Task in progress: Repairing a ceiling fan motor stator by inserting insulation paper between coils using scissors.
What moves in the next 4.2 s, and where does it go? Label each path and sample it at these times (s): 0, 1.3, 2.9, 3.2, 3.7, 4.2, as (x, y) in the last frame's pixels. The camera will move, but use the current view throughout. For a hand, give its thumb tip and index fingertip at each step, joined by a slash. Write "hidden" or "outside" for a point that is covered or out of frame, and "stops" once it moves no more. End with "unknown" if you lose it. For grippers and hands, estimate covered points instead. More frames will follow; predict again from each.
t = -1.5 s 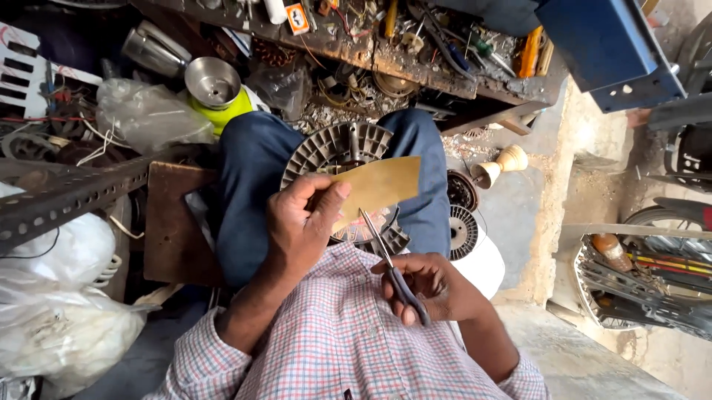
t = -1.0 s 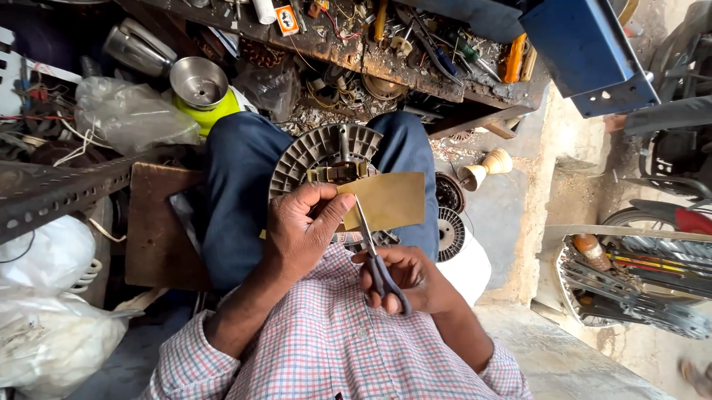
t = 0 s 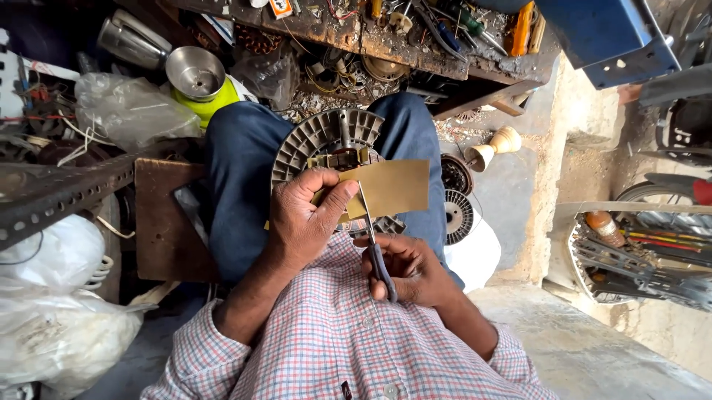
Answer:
scissors with dark handles: (374, 246) (369, 252) hidden hidden hidden (390, 214)
tan insulation paper sheet: (388, 189) (404, 212) hidden hidden (457, 64) hidden
left hand: (352, 187)/(346, 185) (359, 201)/(356, 198) outside outside (409, 207)/(417, 186) (347, 229)/(346, 219)
right hand: (377, 295)/(358, 244) (369, 293)/(356, 237) (392, 241)/(382, 233) (429, 217)/(423, 204) (414, 225)/(389, 209) (413, 218)/(407, 215)

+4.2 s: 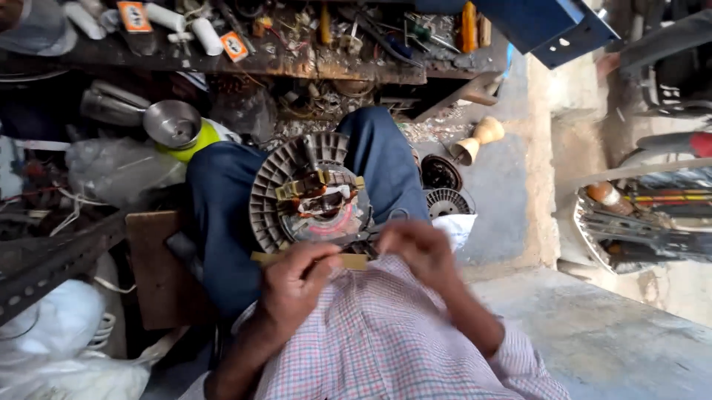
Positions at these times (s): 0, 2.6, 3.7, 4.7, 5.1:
small tan insulation paper strip: (349, 262) (203, 241) (316, 276) hidden hidden
fan motor stator with shaft: (320, 193) (320, 193) (320, 193) (303, 210) (294, 209)
left hand: (332, 256)/(329, 246) (195, 240)/(199, 227) (302, 279)/(293, 266) (310, 225)/(301, 206) (311, 224)/(296, 206)
right hand: (401, 228)/(395, 226) (412, 90)/(418, 71) (336, 277)/(337, 256) (326, 239)/(334, 208) (321, 224)/(334, 183)

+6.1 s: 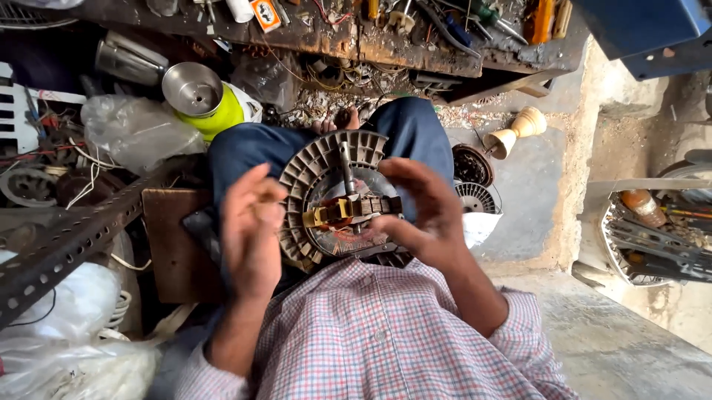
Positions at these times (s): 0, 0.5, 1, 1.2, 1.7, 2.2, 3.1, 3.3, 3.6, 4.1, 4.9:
small tan insulation paper strip: (268, 194) (317, 218) (362, 240) (380, 249) (386, 236) (391, 216) (398, 205) (395, 207) (393, 201) hidden hidden
left hand: (298, 226)/(276, 173) (368, 263)/(384, 226) (383, 265)/(395, 230) (368, 251)/(367, 236) (378, 242)/(373, 227) (401, 225)/(394, 202) (392, 229)/(403, 205) (391, 223)/(399, 206) (382, 201)/(382, 147) (377, 212)/(379, 206) (373, 200)/(382, 202)
right hand: (379, 225)/(393, 171) (387, 274)/(380, 264) (389, 275)/(381, 267) (400, 254)/(396, 245) (406, 236)/(401, 227) (403, 225)/(401, 201) (395, 228)/(410, 191) (390, 225)/(410, 178) (384, 222)/(390, 173) (371, 222)/(368, 198) (367, 224)/(369, 208)

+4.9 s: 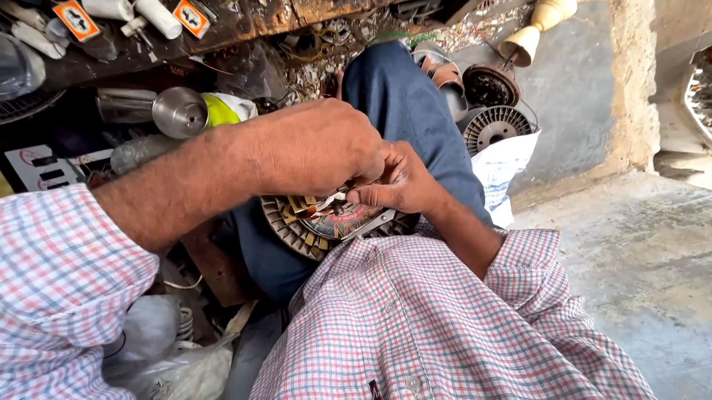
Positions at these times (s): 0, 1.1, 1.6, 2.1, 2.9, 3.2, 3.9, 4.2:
fan motor stator with shaft: (329, 201) (333, 182) (345, 177) (352, 182) (326, 191) (310, 190) (318, 186) (330, 177)
left hand: (342, 176)/(353, 176) (279, 200)/(263, 175) (355, 198)/(342, 152) (348, 191)/(342, 183) (327, 209)/(309, 176) (282, 205)/(253, 172) (279, 185)/(278, 173) (296, 195)/(286, 200)
right hand: (357, 199)/(355, 182) (365, 166)/(352, 163) (367, 166)/(352, 157) (363, 171)/(359, 159) (351, 189)/(345, 169) (303, 208)/(289, 170) (317, 201)/(302, 155) (321, 199)/(306, 149)

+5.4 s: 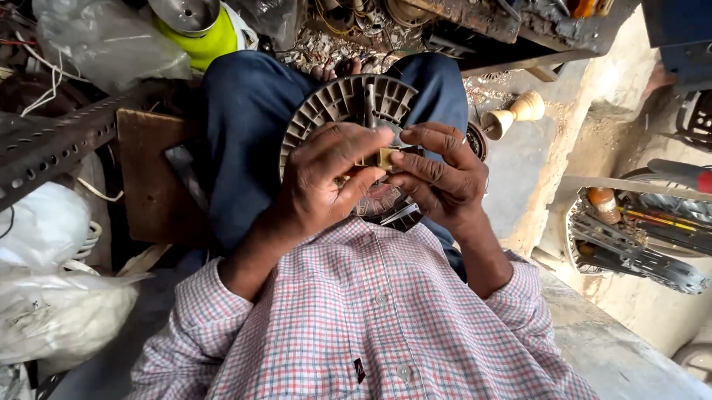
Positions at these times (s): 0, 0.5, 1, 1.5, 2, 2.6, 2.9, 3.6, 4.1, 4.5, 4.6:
fan motor stator with shaft: (376, 159) (388, 154) (383, 155) (390, 167) (377, 162) stops
left hand: (382, 172)/(380, 135) (387, 166)/(387, 155) (385, 171)/(382, 152) (364, 187)/(360, 164) (357, 181)/(356, 168) (372, 132)/(376, 122) (362, 108)/(372, 89) (389, 128)/(378, 107) (296, 55)/(289, 27) (341, 105)/(336, 99) (372, 119)/(356, 123)
right hand: (388, 188)/(395, 155) (404, 172)/(420, 152) (405, 167)/(411, 153) (419, 130)/(393, 124) (406, 126)/(379, 112) (375, 55)/(364, 34) outside (581, 26)/(561, 36) (358, 119)/(315, 122) (365, 122)/(365, 119) (386, 113)/(392, 113)

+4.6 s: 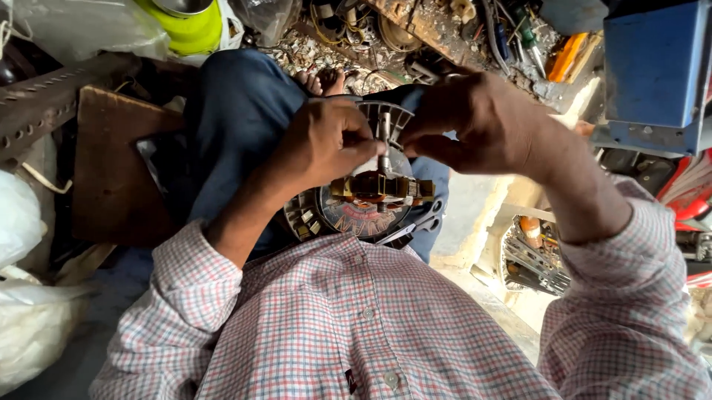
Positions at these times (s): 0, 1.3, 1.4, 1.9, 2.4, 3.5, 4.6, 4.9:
fan motor stator with shaft: (382, 189) (386, 171) (383, 172) (406, 188) (404, 185) (400, 179) stops
thin copper wire: hidden hidden hidden hidden hidden (407, 165) (420, 148) (414, 135)
left hand: (379, 143)/(362, 144) (394, 210)/(389, 199) (394, 206)/(390, 193) (386, 197)/(389, 168) (395, 197)/(404, 184) (386, 195)/(395, 176) (388, 192)/(394, 173) (402, 193)/(403, 169)
right hand: (404, 145)/(409, 145) (445, 192)/(449, 185) (435, 162)/(435, 154) (442, 182)/(455, 161) (408, 198)/(422, 188) (421, 170)/(411, 164) (431, 141)/(431, 138) (425, 119)/(429, 118)

